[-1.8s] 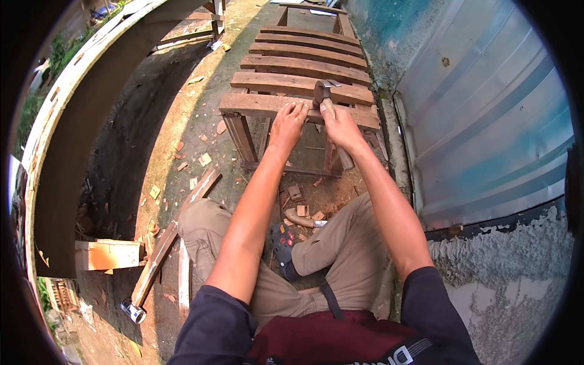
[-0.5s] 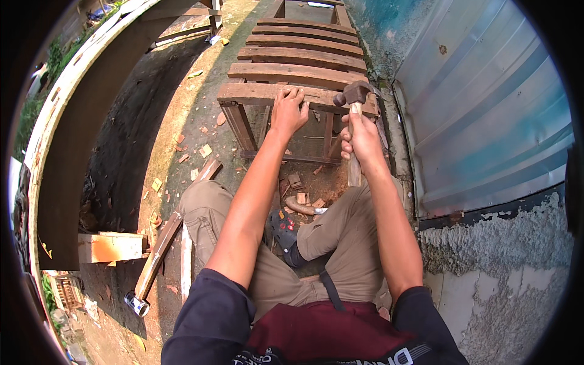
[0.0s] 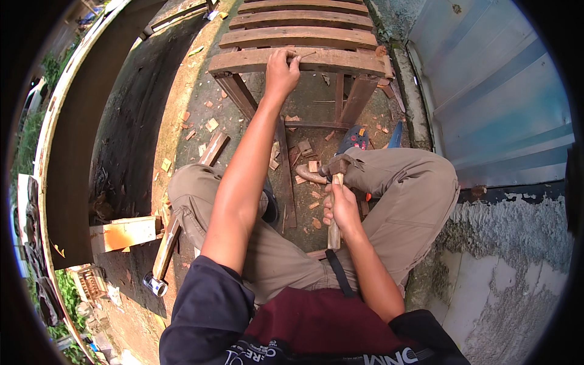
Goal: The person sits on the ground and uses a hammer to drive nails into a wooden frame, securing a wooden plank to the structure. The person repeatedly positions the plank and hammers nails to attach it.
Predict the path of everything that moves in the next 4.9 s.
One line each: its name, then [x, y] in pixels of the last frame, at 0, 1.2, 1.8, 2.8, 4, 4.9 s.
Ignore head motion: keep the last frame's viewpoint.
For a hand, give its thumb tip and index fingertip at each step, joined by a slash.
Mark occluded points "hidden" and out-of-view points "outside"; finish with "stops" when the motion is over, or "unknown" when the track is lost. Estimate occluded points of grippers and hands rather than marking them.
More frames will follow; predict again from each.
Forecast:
claw hammer with wooden handle: [337, 187] [326, 123] [328, 158] [319, 168] [301, 157] [303, 157]
small metal nail: [307, 55] [267, 145] [282, 146] [287, 151] hidden hidden
left hand: [298, 55]/[293, 55] [267, 147]/[267, 145] [281, 146]/[281, 145] [286, 152]/[284, 149] stops
right hand: [336, 179]/[326, 190] [313, 128]/[324, 140] [319, 161]/[325, 169] [309, 169]/[313, 175] [293, 161]/[298, 157] [297, 164]/[299, 153]

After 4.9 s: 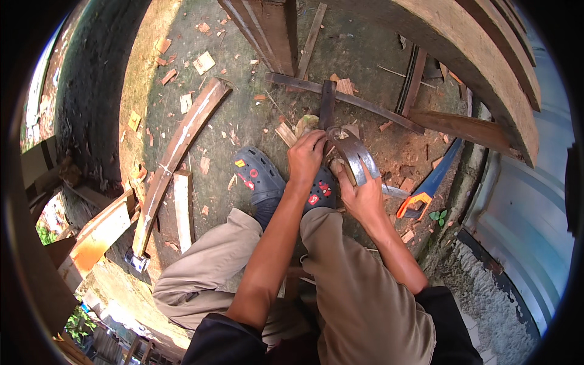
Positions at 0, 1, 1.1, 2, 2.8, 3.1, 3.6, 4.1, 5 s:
claw hammer with wooden handle: [352, 166] [359, 167] [350, 158] [352, 158] [363, 170] [374, 161] [368, 179] [363, 173] [520, 299]
dark narrow wooden plank: [326, 119] [326, 119] [326, 119] [326, 119] [326, 119] [326, 119] [326, 119] [322, 132] [313, 171]
left hand: [323, 138]/[322, 132] [322, 137]/[321, 129] [322, 138]/[322, 129] [324, 138]/[323, 131] [323, 141]/[322, 135] [315, 132]/[313, 129] [311, 129]/[306, 125] [333, 139]/[315, 124] [320, 126]/[322, 126]
right hand: [340, 174]/[346, 156] [344, 170]/[345, 157] [342, 168]/[343, 158] [346, 167]/[345, 156] [349, 171]/[348, 161] [359, 159]/[363, 146] [354, 182]/[358, 183] [353, 176]/[357, 177] [521, 302]/[507, 291]

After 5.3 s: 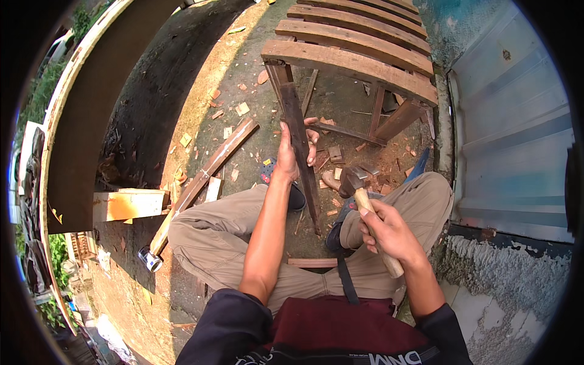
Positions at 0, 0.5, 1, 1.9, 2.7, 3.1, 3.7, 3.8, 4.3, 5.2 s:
claw hammer with wooden handle: [363, 201] [348, 239] [340, 256] [374, 189] [326, 225] [341, 203] [381, 127] [382, 126] [385, 118] [376, 124]
dark narrow wooden plank: [301, 153] [334, 234] [302, 280] [311, 185] [258, 168] [255, 182] [305, 187] [308, 185] [309, 189] [313, 184]
left hand: [281, 123]/[316, 125] [326, 176]/[337, 178] [310, 206]/[320, 200] [289, 194]/[291, 210] [270, 195]/[296, 208] [275, 202]/[296, 209] [319, 219]/[312, 204] [319, 220]/[310, 203] [313, 223]/[302, 200] [312, 223]/[300, 204]
right hand: [364, 209]/[360, 217] [345, 243]/[349, 251] [339, 259]/[343, 267] [369, 212]/[357, 187] [358, 272]/[328, 214] [329, 200]/[335, 180] [382, 72]/[375, 96] [384, 72]/[376, 99] [389, 64]/[378, 87] [380, 68]/[373, 99]

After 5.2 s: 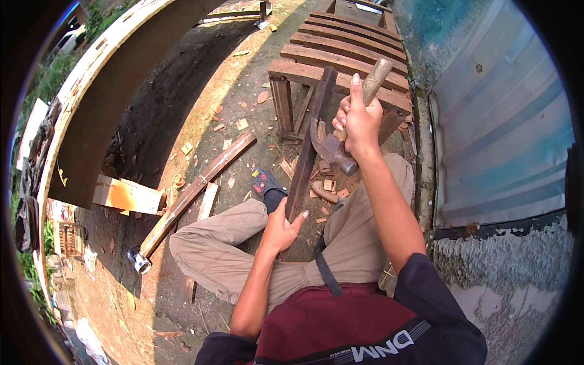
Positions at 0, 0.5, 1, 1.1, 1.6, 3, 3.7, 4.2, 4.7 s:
claw hammer with wooden handle: [356, 117] [356, 111] [350, 115] [350, 116] [342, 109] [346, 130] [347, 126] [329, 146] [333, 150]
dark narrow wooden plank: [309, 148] [308, 153] [305, 153] [305, 154] [298, 159] [296, 161] [294, 164] [290, 182] [292, 185]
left hand: [304, 213]/[293, 198] [305, 218]/[298, 200] [307, 216]/[292, 200] [305, 216]/[290, 200] [303, 220]/[283, 203] [288, 228]/[278, 210] [286, 233]/[277, 213] [277, 247]/[271, 225] [281, 248]/[273, 229]
right hand: [357, 76]/[353, 99] [360, 73]/[357, 93] [362, 79]/[354, 97] [364, 80]/[356, 99] [351, 75]/[347, 94] [348, 95]/[351, 115] [351, 91]/[352, 108] [306, 146]/[320, 155] [317, 136]/[327, 153]

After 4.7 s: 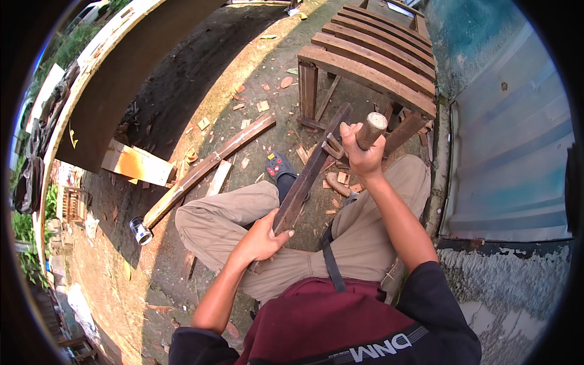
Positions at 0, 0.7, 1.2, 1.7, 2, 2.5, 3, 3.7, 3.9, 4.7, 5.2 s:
claw hammer with wooden handle: [358, 141] [348, 162] [375, 126] [358, 148] [388, 128] [355, 150] [339, 171] [341, 174] stops
dark narrow wooden plank: [310, 172] [291, 153] [301, 133] [315, 161] [323, 160] stops
small metal nail: hidden hidden hidden hidden hidden [287, 165] [296, 160] [309, 152] [311, 154] [321, 151] [324, 149]
left hand: [291, 234]/[284, 213] [273, 192]/[258, 185] [280, 164]/[266, 156] [307, 188]/[299, 185] [305, 187]/[298, 183] [287, 166]/[285, 165] [295, 162]/[292, 159] [309, 152]/[309, 153] [310, 152]/[309, 153] [320, 151]/[319, 151] [321, 151]/[321, 149]
right hand: [344, 125]/[352, 143] [339, 148]/[344, 161] [410, 109]/[373, 118] [370, 145]/[365, 146] [404, 123]/[394, 121] [358, 151]/[356, 158] [339, 177]/[338, 179] stops

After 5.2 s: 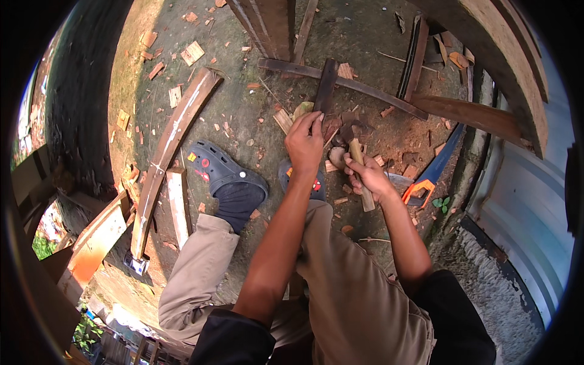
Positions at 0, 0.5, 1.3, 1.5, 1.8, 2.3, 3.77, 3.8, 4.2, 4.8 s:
claw hammer with wooden handle: [358, 160] [360, 155] [362, 154] [361, 154] [362, 159] [361, 158] [347, 149] [343, 147] [355, 139] [366, 152]
left hand: [318, 119]/[317, 112] [324, 109]/[321, 106] [329, 108]/[324, 107] [324, 112]/[322, 109] [317, 112]/[316, 109] [317, 113]/[315, 108] [320, 121]/[318, 114] [319, 121]/[317, 113] [319, 118]/[318, 111] [318, 115]/[314, 109]
right hand: [347, 159]/[347, 161] [350, 158]/[350, 159] [355, 156]/[353, 155] [354, 158]/[352, 157] [352, 159]/[351, 159] [352, 160]/[349, 159] [337, 151]/[343, 149] [337, 150]/[343, 149] [342, 144]/[347, 141] [354, 157]/[355, 157]

